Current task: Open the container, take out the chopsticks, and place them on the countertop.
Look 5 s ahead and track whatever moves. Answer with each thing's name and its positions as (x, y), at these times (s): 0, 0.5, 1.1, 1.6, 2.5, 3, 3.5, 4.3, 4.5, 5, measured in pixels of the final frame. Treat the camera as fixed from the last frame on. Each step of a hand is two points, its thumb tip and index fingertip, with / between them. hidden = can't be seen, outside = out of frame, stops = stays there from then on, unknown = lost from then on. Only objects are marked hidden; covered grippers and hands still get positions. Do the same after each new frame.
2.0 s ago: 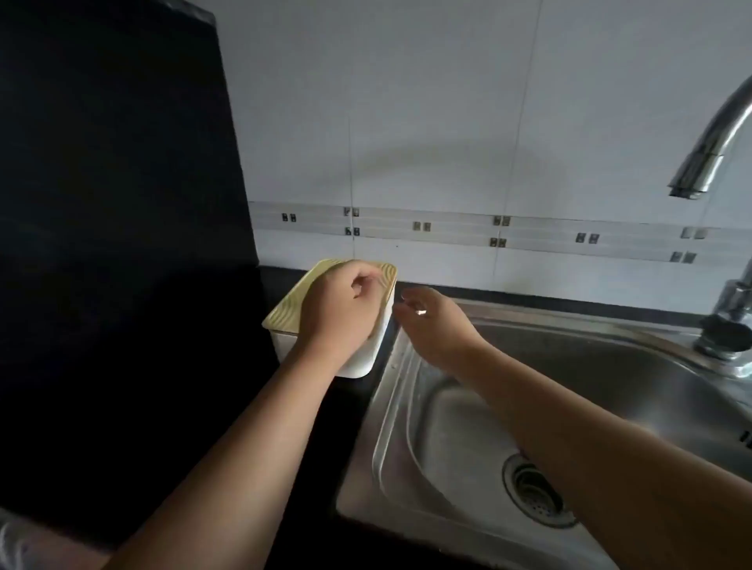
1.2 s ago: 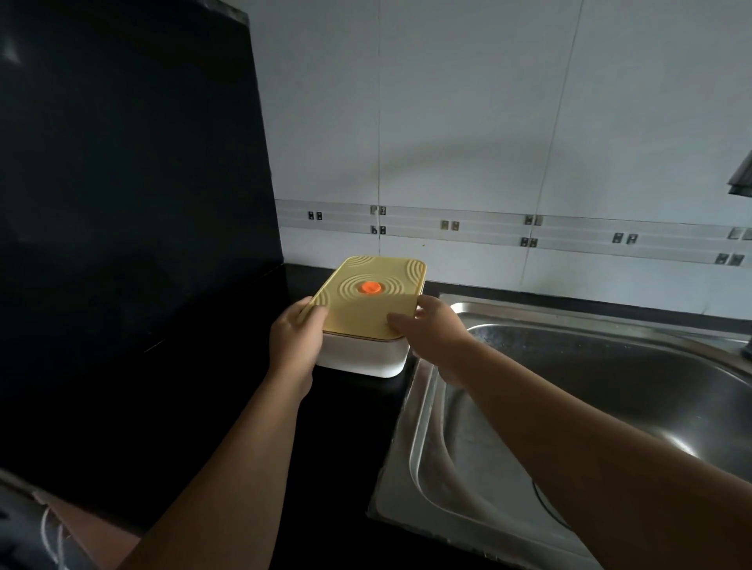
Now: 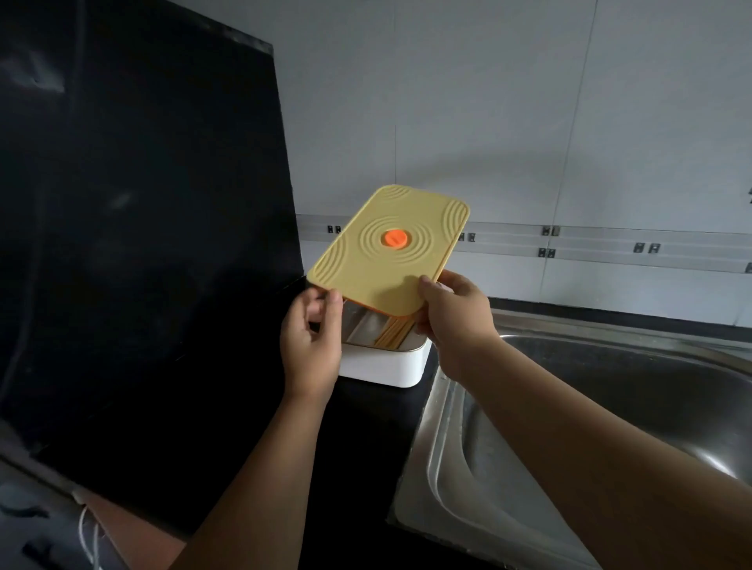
yellow lid with orange valve: (391, 247) (289, 294) (278, 319) (276, 321) (285, 326) stops
stainless steel tray: (378, 327) (378, 327) (378, 327) (378, 327) (385, 318) (389, 325) (395, 333) stops
bunch of wooden chopsticks: (396, 331) (396, 331) (396, 331) (396, 331) (396, 331) (396, 331) (396, 331) (418, 328) (407, 315) (401, 282)
left hand: (331, 296)/(335, 302) (283, 307)/(292, 312) (287, 314)/(215, 333) (304, 332)/(275, 328) (287, 331)/(287, 323) (334, 332)/(351, 310) (362, 315)/(368, 301) (396, 349)/(385, 344) (393, 337)/(385, 325) (403, 275)/(392, 273)
right hand: (425, 281)/(419, 276) (385, 328)/(401, 348) (388, 349)/(400, 366) (388, 348)/(392, 359) (392, 349)/(394, 363) (430, 317)/(436, 311) (425, 357)/(422, 359) (417, 344)/(432, 333) stops

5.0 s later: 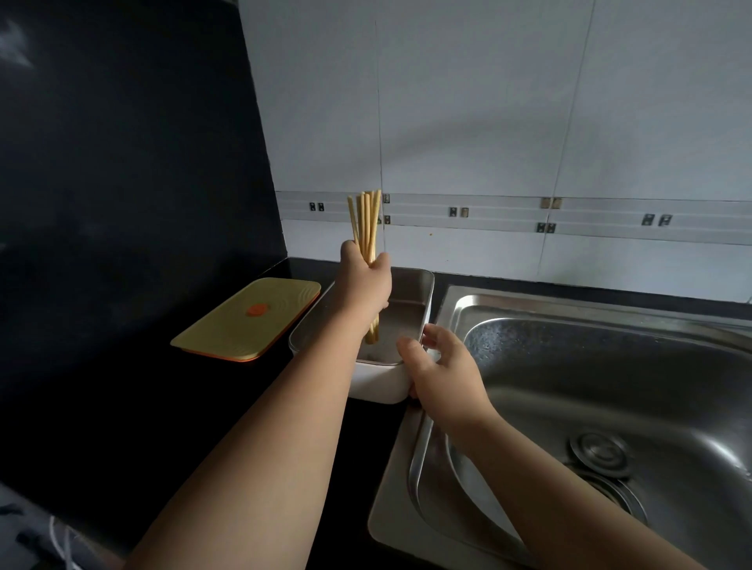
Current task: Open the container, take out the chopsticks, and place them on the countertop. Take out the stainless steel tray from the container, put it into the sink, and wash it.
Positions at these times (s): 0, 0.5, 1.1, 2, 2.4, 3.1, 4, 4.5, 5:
bunch of wooden chopsticks: (368, 264) (374, 277) (377, 282) (269, 265) (250, 328) (260, 366) (272, 366) (211, 416) (211, 416)
left hand: (383, 255)/(371, 253) (393, 253)/(381, 255) (396, 260)/(397, 267) (289, 224)/(289, 230) (259, 334)/(252, 323) (287, 359)/(264, 353) (273, 340)/(264, 334) (318, 305)/(313, 308) (318, 302)/(316, 313)
right hand: (398, 335)/(413, 323) (399, 335)/(412, 323) (400, 337)/(414, 323) (403, 340)/(416, 302) (402, 338)/(416, 303) (402, 338)/(416, 302) (401, 334)/(421, 300) (422, 341)/(419, 323) (420, 335)/(419, 323)

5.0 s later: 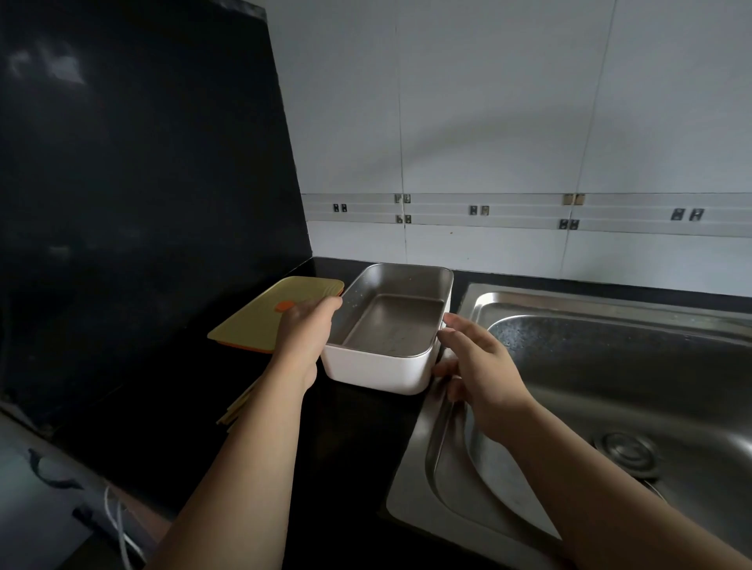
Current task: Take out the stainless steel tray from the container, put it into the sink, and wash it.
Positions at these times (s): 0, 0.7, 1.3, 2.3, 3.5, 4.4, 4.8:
stainless steel tray: (391, 311) (393, 310) (392, 307) (379, 211) (684, 356) (659, 382) (660, 383)
left hand: (341, 298)/(339, 308) (340, 295)/(344, 302) (346, 291)/(349, 303) (320, 253)/(311, 227) (630, 280)/(585, 311) (576, 332)/(583, 341) (582, 333)/(576, 341)
right hand: (438, 329)/(438, 318) (435, 334)/(432, 313) (429, 323)/(431, 316) (480, 295)/(478, 295) outside/(739, 392) outside outside

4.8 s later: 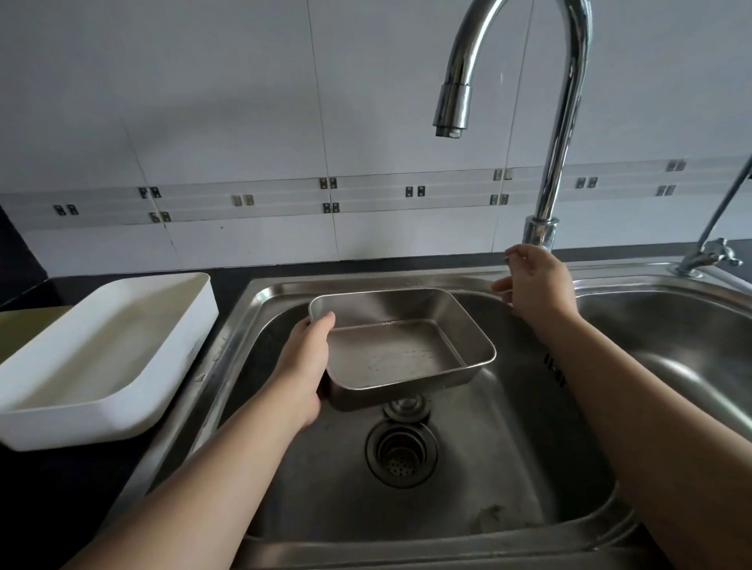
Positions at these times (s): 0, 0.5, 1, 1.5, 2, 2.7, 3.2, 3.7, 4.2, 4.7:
small white dishcloth: (489, 518) (489, 518) (489, 518) (489, 518) (489, 518) (489, 518) (475, 430) (460, 332) (441, 347) (425, 367)
left hand: (333, 315)/(337, 321) (330, 313)/(335, 320) (328, 313)/(331, 321) (330, 311)/(333, 319) (326, 314)/(331, 322) (323, 313)/(327, 314) (321, 311)/(325, 311) (321, 316)/(326, 311) (330, 317)/(333, 315) (334, 318)/(343, 314)
right hand: (512, 254)/(504, 251) (513, 256)/(503, 255) (514, 259)/(503, 259) (514, 260)/(504, 259) (529, 248)/(516, 246) (476, 521)/(458, 485) unknown

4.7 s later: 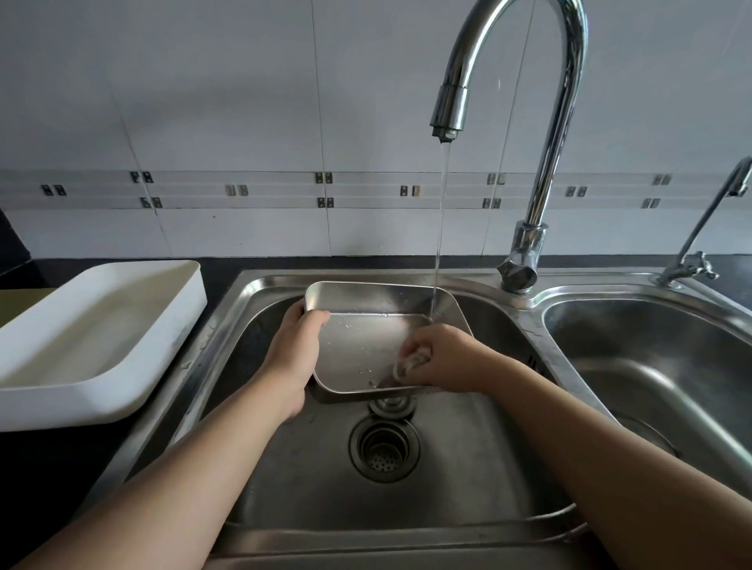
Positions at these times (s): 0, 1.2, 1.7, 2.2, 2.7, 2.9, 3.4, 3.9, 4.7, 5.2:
stainless steel tray: (389, 338) (389, 332) (401, 337) (397, 336) (404, 337) (406, 336) (391, 339) (377, 334) (381, 267) (354, 279)
small white dishcloth: (412, 363) (409, 359) (381, 373) (397, 370) (342, 380) (358, 379) (396, 376) (436, 355) (460, 349) (410, 348)
left hand: (325, 311)/(333, 308) (326, 310)/(332, 313) (332, 312)/(339, 315) (330, 310)/(336, 310) (336, 309)/(343, 304) (336, 311)/(344, 307) (326, 310)/(333, 313) (319, 305)/(325, 309) (333, 341)/(334, 308) (388, 325)/(367, 333)
right hand: (407, 371)/(406, 364) (417, 351)/(420, 348) (371, 380)/(397, 370) (404, 368)/(410, 370) (341, 373)/(326, 366) (348, 380)/(343, 379) (402, 369)/(390, 373) (429, 364)/(433, 359) (437, 338)/(446, 345) (397, 337)/(427, 346)

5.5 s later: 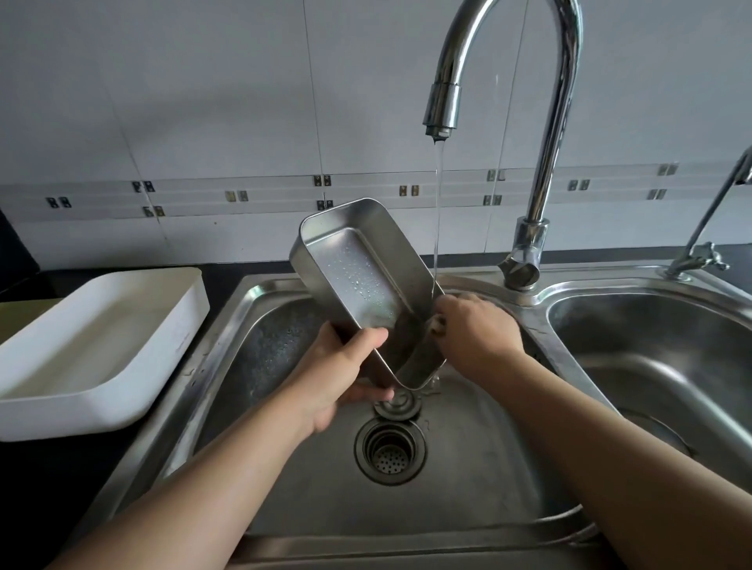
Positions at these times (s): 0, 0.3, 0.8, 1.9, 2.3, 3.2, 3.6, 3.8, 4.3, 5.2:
stainless steel tray: (369, 291) (373, 294) (375, 296) (374, 308) (393, 304) (395, 301) (394, 307) (396, 315) (392, 319) (389, 325)
small white dishcloth: (436, 327) (395, 363) (421, 342) (439, 342) (435, 354) (407, 333) (393, 355) (444, 319) (369, 375) (365, 375)
left hand: (389, 333)/(375, 339) (385, 334)/(365, 337) (382, 329)/(370, 337) (354, 314)/(355, 335) (351, 282)/(378, 305) (367, 324)/(363, 332) (363, 318)/(353, 326) (350, 320)/(354, 326) (347, 313)/(348, 330) (337, 302)/(340, 325)
right hand: (436, 320)/(441, 319) (382, 369)/(374, 370) (418, 343)/(414, 348) (440, 314)/(441, 309) (438, 338)/(434, 342) (398, 323)/(404, 323) (396, 357)/(385, 360) (447, 331)/(441, 329) (365, 373)/(352, 381) (358, 374)/(350, 384)

